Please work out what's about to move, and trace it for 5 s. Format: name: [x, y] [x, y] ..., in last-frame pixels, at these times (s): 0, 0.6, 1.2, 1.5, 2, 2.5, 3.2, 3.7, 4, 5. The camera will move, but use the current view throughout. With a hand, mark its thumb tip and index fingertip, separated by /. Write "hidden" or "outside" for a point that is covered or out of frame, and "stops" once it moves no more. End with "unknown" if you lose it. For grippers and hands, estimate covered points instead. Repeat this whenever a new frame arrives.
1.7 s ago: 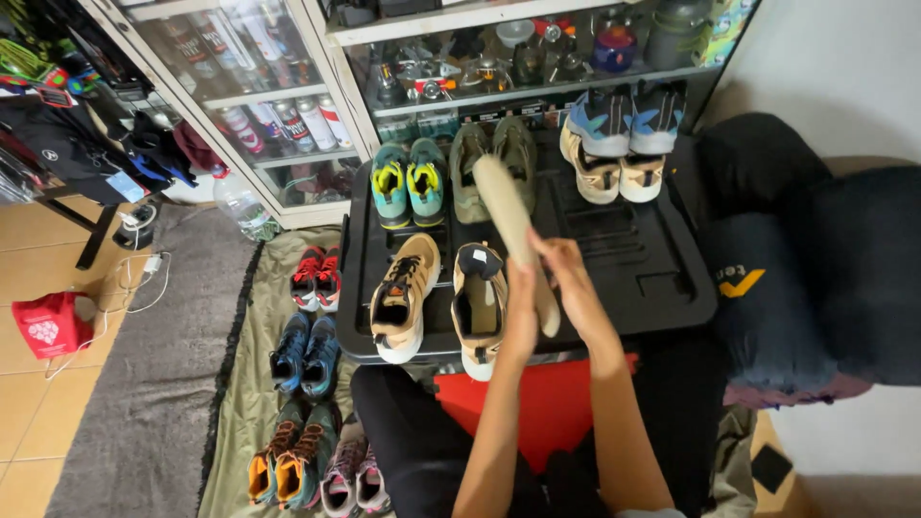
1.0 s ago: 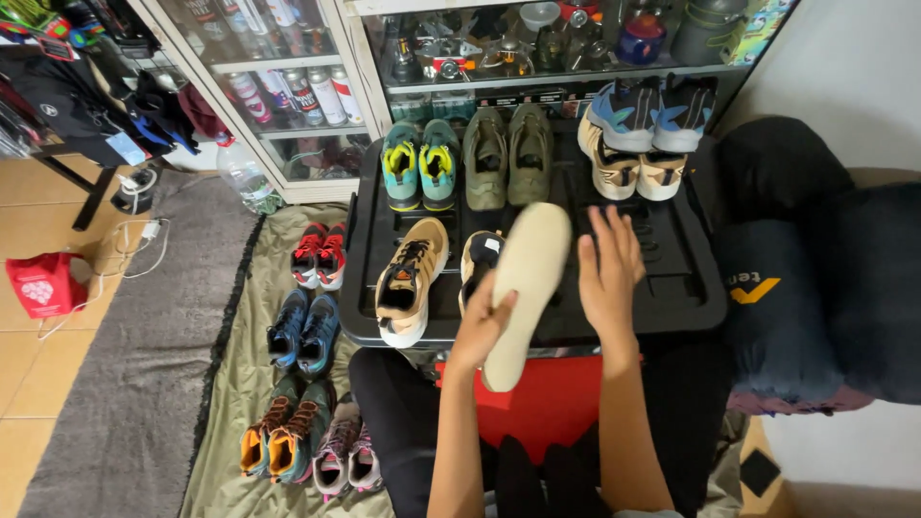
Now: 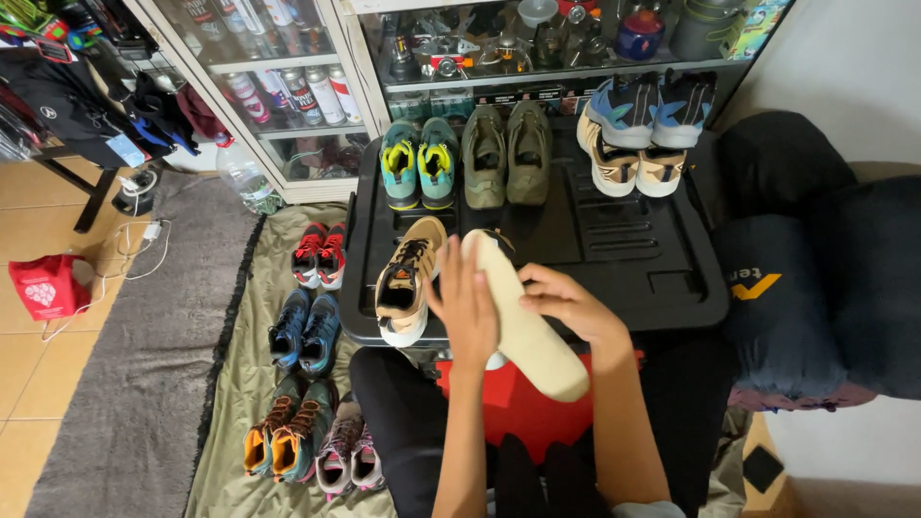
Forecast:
cream and black insole: [524, 317] [531, 294] [565, 236] [587, 235] [582, 237] [480, 249] [516, 278] [519, 265] [559, 265] [548, 261]
tan sneaker without laces: [492, 295] [492, 295] [492, 295] [492, 295] [492, 295] [492, 295] [492, 295] [492, 295] [492, 295] [510, 306]
left hand: [477, 274]/[476, 240] [478, 277]/[456, 240] [544, 294]/[545, 254] [496, 287]/[484, 251] [512, 290]/[511, 253] [468, 285]/[461, 256] [487, 305]/[501, 276] [500, 309]/[504, 279] [474, 299]/[488, 284] [498, 295]/[469, 310]
right hand: [520, 304]/[513, 281] [533, 279]/[528, 261] [588, 238]/[586, 230] [609, 235]/[613, 227] [597, 237]/[603, 230] [498, 300]/[479, 290] [527, 263]/[522, 233] [497, 273]/[540, 231] [531, 268]/[586, 233] [544, 298]/[564, 256]

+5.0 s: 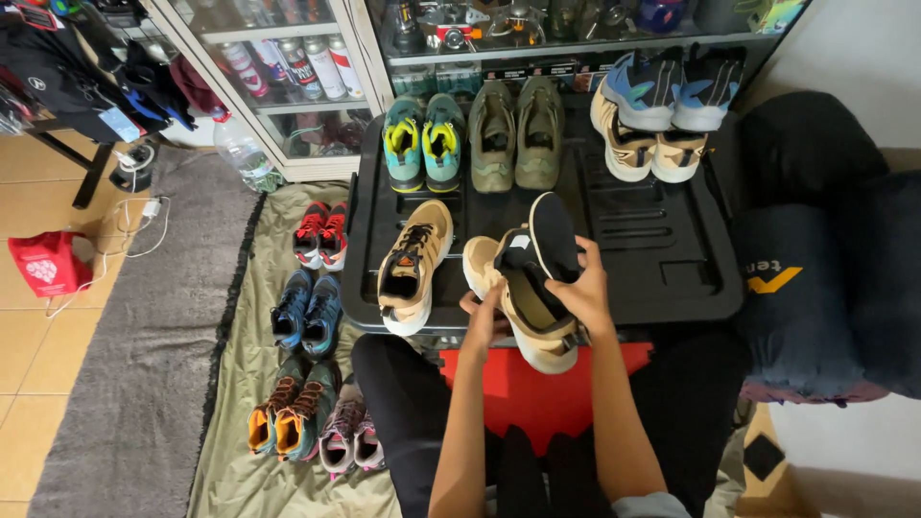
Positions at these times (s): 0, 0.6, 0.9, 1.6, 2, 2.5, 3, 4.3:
cream and black insole: [555, 245] [538, 250] [553, 239] [567, 310] [544, 314] [547, 304] [534, 303] hidden
tan sneaker without laces: [518, 299] [503, 300] [497, 292] [451, 286] [444, 288] [442, 285] [449, 283] [510, 284]
left hand: [502, 278]/[472, 292] [466, 254]/[440, 252] [466, 271]/[431, 271] [422, 289]/[452, 269] [416, 289]/[447, 275] [420, 282]/[439, 278] [429, 289]/[425, 280] [494, 283]/[490, 268]
right hand: [550, 283]/[573, 239] [540, 286]/[553, 228] [542, 278]/[568, 216] [580, 273]/[581, 251] [543, 296]/[530, 283] [552, 336]/[556, 326] [536, 333]/[539, 327] [516, 312]/[514, 291]

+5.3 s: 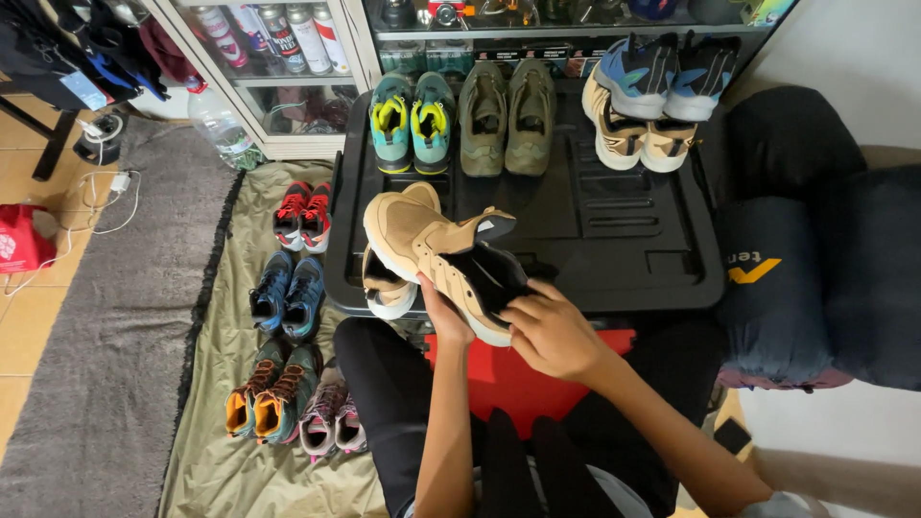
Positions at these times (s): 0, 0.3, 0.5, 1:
tan sneaker without laces: [449, 265] [460, 267] [465, 264] [487, 266]
left hand: [412, 273]/[436, 256] [427, 272]/[443, 259] [442, 271]/[441, 259] [489, 280]/[461, 256]
right hand: [507, 329]/[507, 323] [514, 324]/[531, 338] [524, 306]/[523, 310] [512, 308]/[515, 281]

